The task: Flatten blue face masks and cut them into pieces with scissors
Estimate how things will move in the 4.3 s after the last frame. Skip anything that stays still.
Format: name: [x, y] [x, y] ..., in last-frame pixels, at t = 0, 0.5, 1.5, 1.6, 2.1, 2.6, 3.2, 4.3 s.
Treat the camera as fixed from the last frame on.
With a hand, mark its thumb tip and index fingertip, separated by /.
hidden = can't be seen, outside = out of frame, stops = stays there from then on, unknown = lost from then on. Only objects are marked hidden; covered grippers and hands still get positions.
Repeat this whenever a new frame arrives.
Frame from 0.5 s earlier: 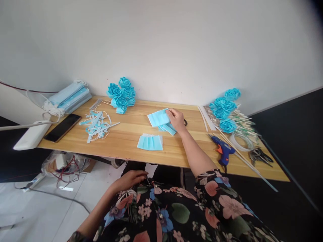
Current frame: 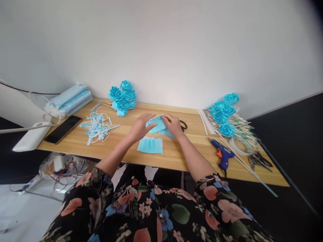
blue face mask piece: [156, 124] [160, 111] [148, 110] [148, 109] [148, 109] [148, 109] [155, 112] [159, 115]
black-handled scissors: [182, 125] [182, 125] [182, 125] [174, 122] [179, 113] [169, 106] [165, 120] [165, 120]
left hand: [156, 125]/[157, 117] [162, 107]/[160, 111] [146, 105]/[146, 111] [145, 104]/[146, 110] [146, 103]/[147, 107] [148, 104]/[149, 110] [152, 106]/[150, 114] [156, 109]/[157, 113]
right hand: [162, 117]/[161, 120] [171, 110]/[166, 112] [175, 116]/[175, 117] [175, 122]/[175, 119] [181, 118]/[183, 109] [175, 104]/[165, 104] [171, 115]/[170, 114] [171, 102]/[166, 112]

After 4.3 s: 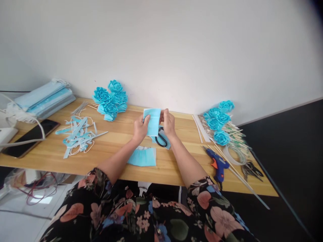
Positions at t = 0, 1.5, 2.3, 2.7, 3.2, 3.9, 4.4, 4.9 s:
blue face mask piece: [152, 122] [145, 115] [146, 117] [151, 121] [153, 128] [144, 116] [142, 116] [147, 119]
left hand: [149, 115]/[150, 119] [143, 111]/[141, 118] [143, 111]/[139, 120] [149, 115]/[146, 122] [157, 120]/[151, 125] [144, 110]/[141, 118] [139, 112]/[139, 117] [144, 113]/[143, 120]
right hand: [166, 109]/[161, 119] [146, 123]/[149, 126] [153, 115]/[151, 122] [160, 109]/[159, 116] [155, 114]/[155, 118] [144, 126]/[150, 130] [141, 127]/[149, 132] [152, 113]/[155, 123]

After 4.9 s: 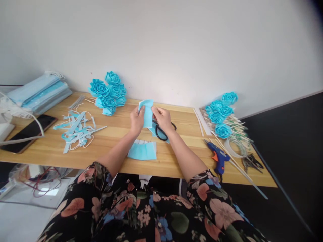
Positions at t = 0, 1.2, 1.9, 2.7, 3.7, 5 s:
blue face mask piece: [147, 113] [153, 121] [151, 119] [135, 107] [128, 104] [133, 106]
black-handled scissors: [161, 131] [162, 132] [160, 130] [165, 115] [150, 129] [148, 129]
left hand: [143, 106]/[143, 114] [158, 116]/[157, 120] [156, 115]/[156, 118] [137, 100]/[137, 104] [125, 99]/[125, 99] [132, 100]/[134, 103]
right hand: [152, 107]/[155, 117] [161, 132]/[162, 122] [161, 130]/[161, 119] [171, 104]/[161, 105] [154, 119]/[144, 125] [153, 118]/[145, 124]

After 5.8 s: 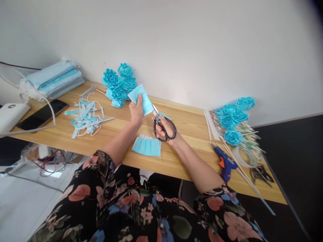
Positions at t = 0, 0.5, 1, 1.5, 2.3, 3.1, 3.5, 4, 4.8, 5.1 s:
blue face mask piece: [141, 99] [144, 101] [148, 104] [148, 103] [148, 103] [151, 105] stops
left hand: [141, 93]/[143, 97] [144, 94]/[145, 100] [149, 98]/[148, 105] [148, 97]/[148, 105] [146, 96]/[147, 103] [152, 98]/[152, 105] [151, 98]/[152, 105] [150, 97]/[150, 105] [151, 98]/[151, 106] [153, 99]/[152, 107]
right hand: [161, 115]/[152, 119] [166, 113]/[152, 116] [166, 113]/[155, 115] [166, 113]/[154, 112] [168, 112]/[154, 114] [170, 111]/[155, 112] [169, 111]/[156, 112] [169, 111]/[156, 114] stops

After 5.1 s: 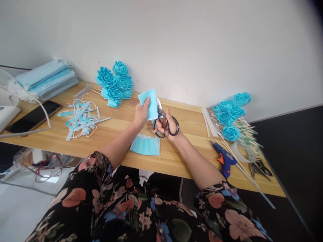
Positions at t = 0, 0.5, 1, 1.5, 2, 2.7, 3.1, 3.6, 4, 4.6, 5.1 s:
left hand: [149, 97]/[149, 105] [150, 97]/[151, 105] [152, 98]/[151, 107] [153, 98]/[151, 107] [154, 98]/[152, 105] [155, 99]/[153, 106] stops

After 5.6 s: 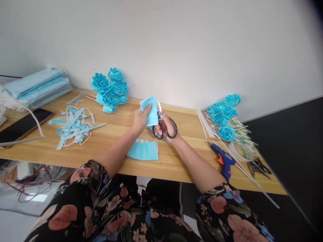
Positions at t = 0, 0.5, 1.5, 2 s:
left hand: [152, 104]/[149, 111] [153, 105]/[150, 111] [152, 104]/[151, 110] [146, 98]/[144, 107]
right hand: [164, 111]/[155, 117] [165, 111]/[156, 117] [164, 111]/[155, 109] [161, 115]/[152, 111]

